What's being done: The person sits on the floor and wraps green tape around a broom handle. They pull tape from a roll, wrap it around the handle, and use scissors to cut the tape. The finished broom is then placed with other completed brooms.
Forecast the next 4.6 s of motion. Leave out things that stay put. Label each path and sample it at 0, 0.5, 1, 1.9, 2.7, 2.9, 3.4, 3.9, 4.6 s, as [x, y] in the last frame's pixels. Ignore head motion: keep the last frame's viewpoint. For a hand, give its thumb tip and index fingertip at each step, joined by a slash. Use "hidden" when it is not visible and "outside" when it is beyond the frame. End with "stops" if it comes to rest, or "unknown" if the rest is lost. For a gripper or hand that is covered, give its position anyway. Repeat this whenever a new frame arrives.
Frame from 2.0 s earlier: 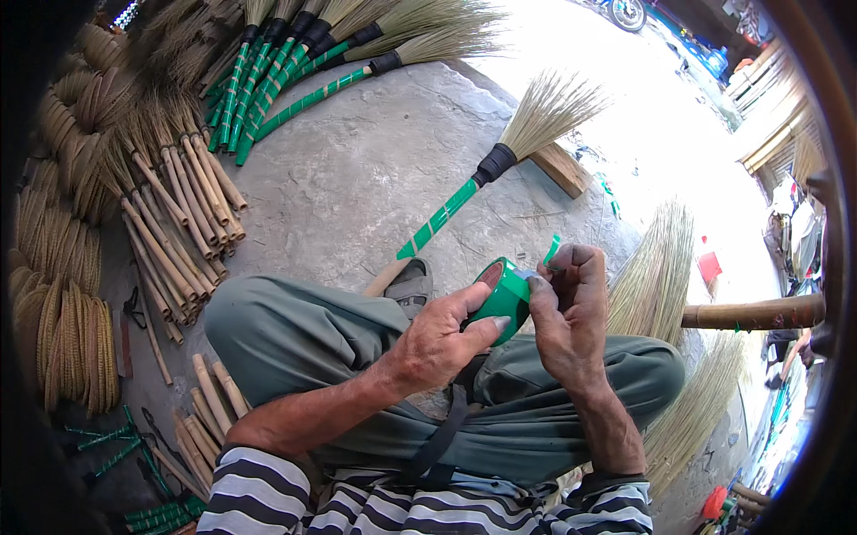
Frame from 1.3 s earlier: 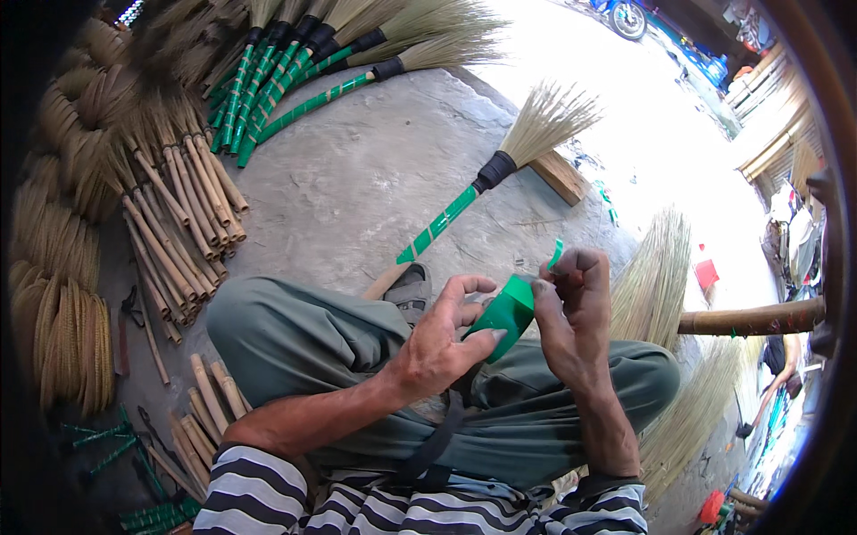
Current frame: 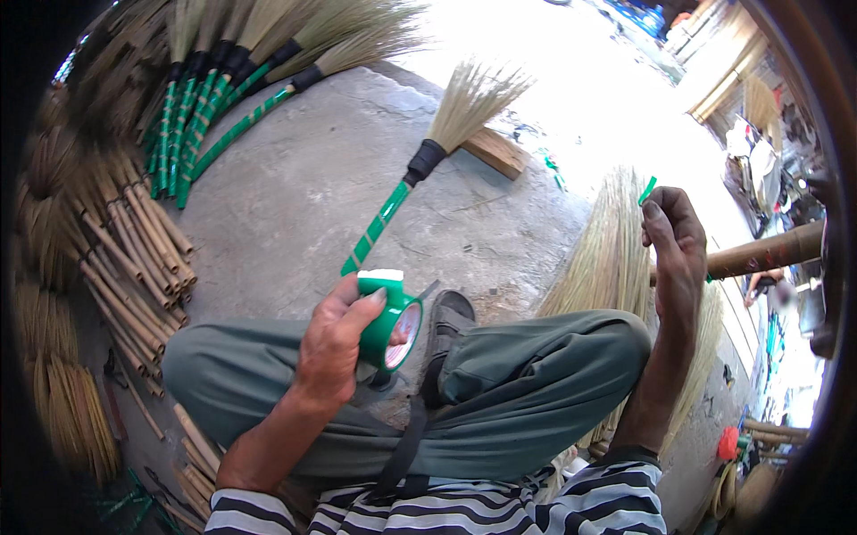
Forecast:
green tape roll: [391, 326] [402, 312] [403, 269] [399, 262] [397, 267] [393, 273] [394, 278] [406, 270] [414, 293]
crumpled green tape scrap: [648, 190] [568, 226] [573, 195] [567, 187] [556, 189] [565, 186] [575, 176] [565, 204] [595, 213]
small green tape scrap: [560, 182] [560, 182] [560, 182] [564, 178] [555, 182] [562, 179] [571, 168] hidden hidden
left hand: [377, 292]/[392, 283] [389, 292]/[397, 286] [392, 259]/[395, 253] [388, 254]/[393, 253] [387, 259]/[393, 257] [382, 264]/[387, 262] [385, 271]/[389, 267] [400, 265]/[406, 262] [411, 283]/[420, 276]
right hand: [649, 205]/[645, 207] [570, 223]/[568, 229] [575, 192]/[575, 198] [559, 192]/[570, 191] [560, 191]/[575, 189] [567, 188]/[570, 189] [571, 181]/[575, 181] [569, 185]/[570, 194] [596, 194]/[596, 190]

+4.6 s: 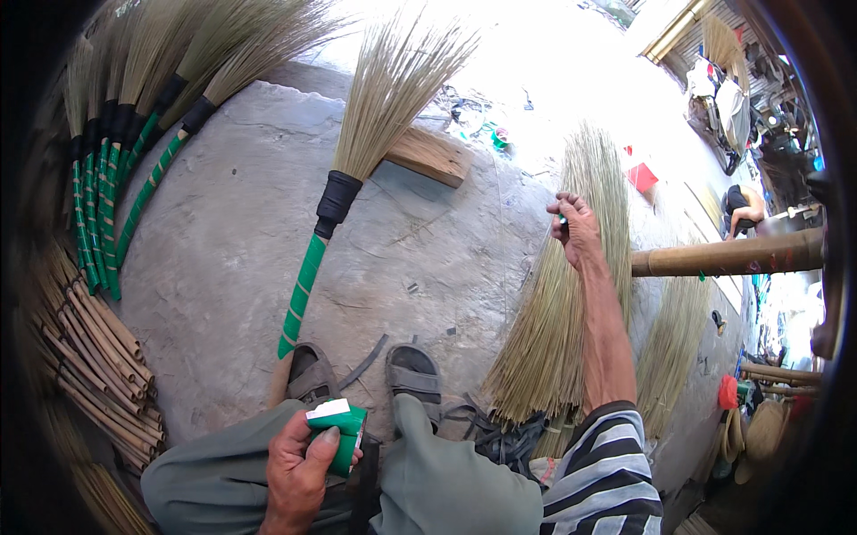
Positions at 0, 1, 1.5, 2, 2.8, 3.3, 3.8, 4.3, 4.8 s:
green tape roll: [340, 439] [351, 468] [346, 470] [339, 452] [334, 437] [331, 435] [334, 437] [346, 439] [350, 439]
crumpled green tape scrap: [564, 222] [624, 133] [546, 262] hidden hidden hidden hidden hidden hidden
left hand: [333, 432]/[344, 409] [346, 459]/[360, 442] [340, 457]/[355, 439] [333, 446]/[344, 423] [327, 424]/[335, 404] [326, 420]/[333, 401] [333, 423]/[340, 405] [348, 429]/[355, 416] [352, 429]/[359, 419]
right hand: [562, 197]/[561, 191] [623, 135]/[623, 119] [547, 270]/[542, 259] [518, 321]/[516, 316] [494, 385]/[490, 378] [485, 371]/[482, 367] [465, 384]/[459, 390] [533, 245]/[540, 252] [647, 147]/[644, 118]

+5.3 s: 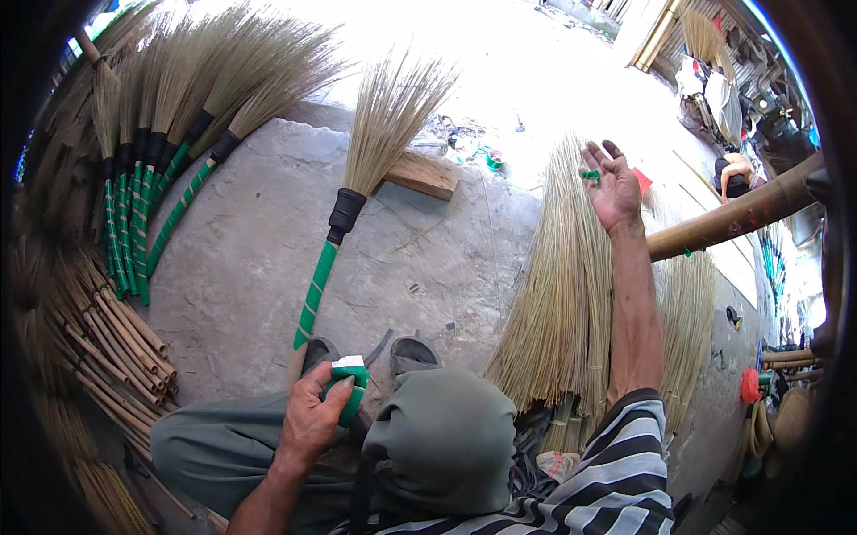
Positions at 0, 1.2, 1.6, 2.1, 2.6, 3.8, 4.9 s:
green tape roll: [349, 392] [346, 392] [346, 371] [347, 343] [340, 349] [404, 359] [396, 356]
black-handled scissors: hidden hidden hidden [504, 476] [524, 498] [487, 366] [480, 365]
crumpled green tape scrap: [591, 175] [459, 214] stops
left hand: [351, 379]/[358, 378] [349, 379]/[356, 372] [331, 373]/[339, 360] [348, 356]/[356, 339] [347, 327]/[366, 316] [430, 341]/[438, 348] [423, 345]/[432, 343]
right hand: [602, 163]/[603, 144] [500, 320]/[499, 316] [606, 309]/[608, 301] [502, 485]/[514, 479] [519, 493]/[523, 488] [482, 418]/[500, 359] [476, 408]/[506, 356]

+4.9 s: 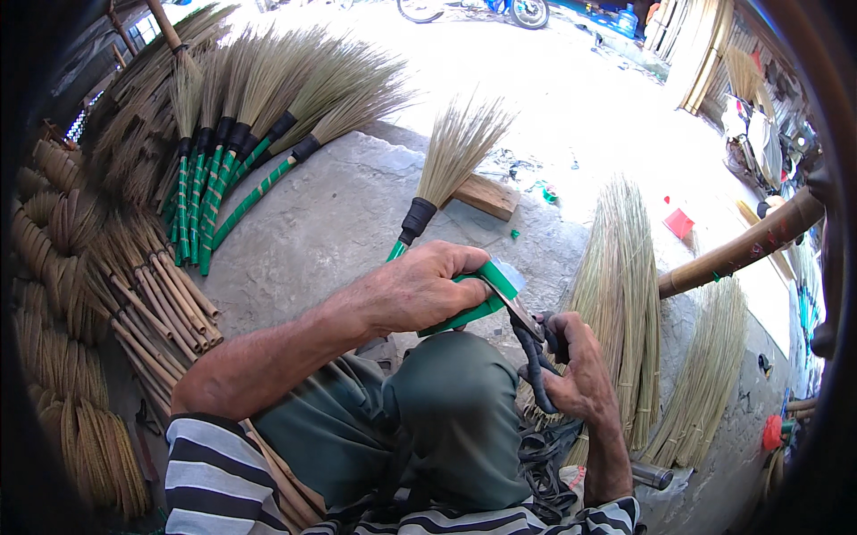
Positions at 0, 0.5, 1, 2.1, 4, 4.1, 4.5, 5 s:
green tape roll: [466, 301] [464, 302] [470, 300] [391, 277] [385, 330] [385, 330] [392, 337] [395, 339]
black-handled scissors: [528, 334] [529, 339] [561, 323] [525, 442] hidden hidden hidden hidden
left hand: [490, 289]/[494, 297] [481, 292]/[487, 299] [478, 298]/[478, 303] [391, 239]/[399, 242] [380, 315]/[386, 316] [380, 316]/[387, 317] [388, 322]/[393, 323] [390, 323]/[394, 325]
right hand: [520, 373]/[549, 330] [520, 375]/[554, 339] [546, 350]/[578, 334] [525, 463]/[542, 451] [528, 236]/[531, 235] [525, 235]/[529, 234] [518, 245]/[521, 241] [524, 233]/[530, 231]

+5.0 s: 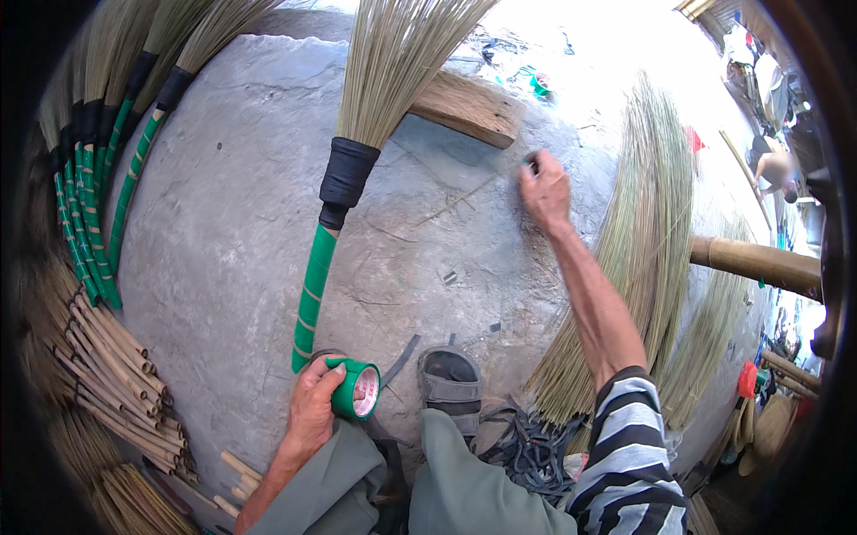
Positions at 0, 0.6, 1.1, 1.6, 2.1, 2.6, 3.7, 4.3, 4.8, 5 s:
green tape roll: [355, 388] [371, 394] [387, 419] [407, 393] [406, 400] [419, 390] [441, 367] [425, 380] stops
grass broom with partly green-taped handle: [333, 214] [333, 214] [333, 214] [333, 214] [333, 214] [344, 201] [435, 135] [432, 147] stops
left hand: [341, 366]/[348, 361] [360, 371]/[370, 366] [359, 400]/[380, 355] [316, 361]/[324, 346] [360, 381]/[367, 366] [318, 355]/[299, 336] [363, 322]/[339, 290] [392, 357]/[405, 351] [391, 356]/[403, 348] [397, 359]/[409, 356]
right hand: [526, 163]/[534, 159] [557, 162]/[548, 148] [426, 418]/[420, 417] [436, 401]/[430, 393] [420, 406]/[423, 408] [429, 395]/[432, 398] [458, 368]/[452, 374] [433, 390]/[440, 386] stops

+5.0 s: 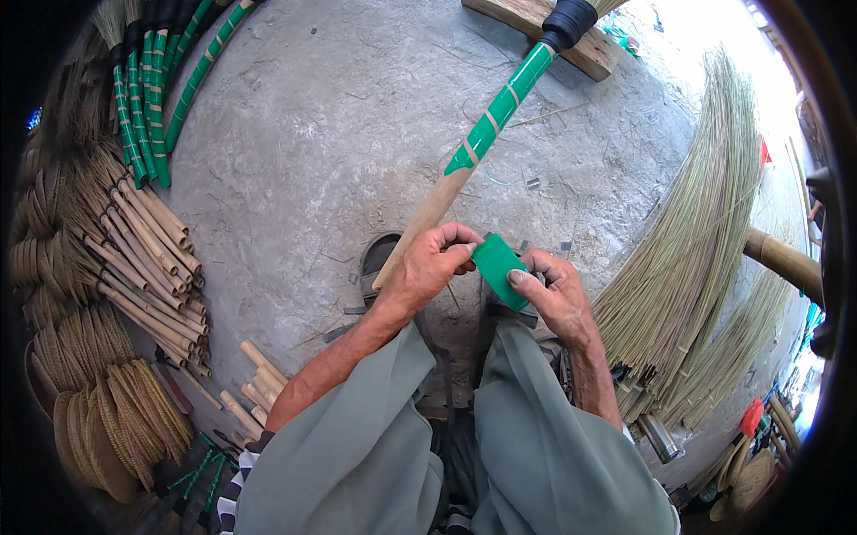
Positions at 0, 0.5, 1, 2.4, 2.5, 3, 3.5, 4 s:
green tape roll: [502, 273] [502, 276] [503, 280] [498, 247] [496, 237] [494, 230] [481, 229] [484, 228]
left hand: [473, 245]/[484, 247] [474, 251]/[483, 253] [479, 254]/[482, 258] [461, 202]/[449, 207] [462, 180]/[448, 183] [464, 164]/[450, 165] [468, 167]/[453, 164] [474, 161]/[467, 162]
right hand: [512, 276]/[517, 285] [510, 278]/[514, 285] [509, 282]/[514, 287] [494, 235]/[508, 253] [494, 224]/[508, 242] [490, 212]/[499, 235] [485, 208]/[484, 226] [488, 210]/[489, 230]

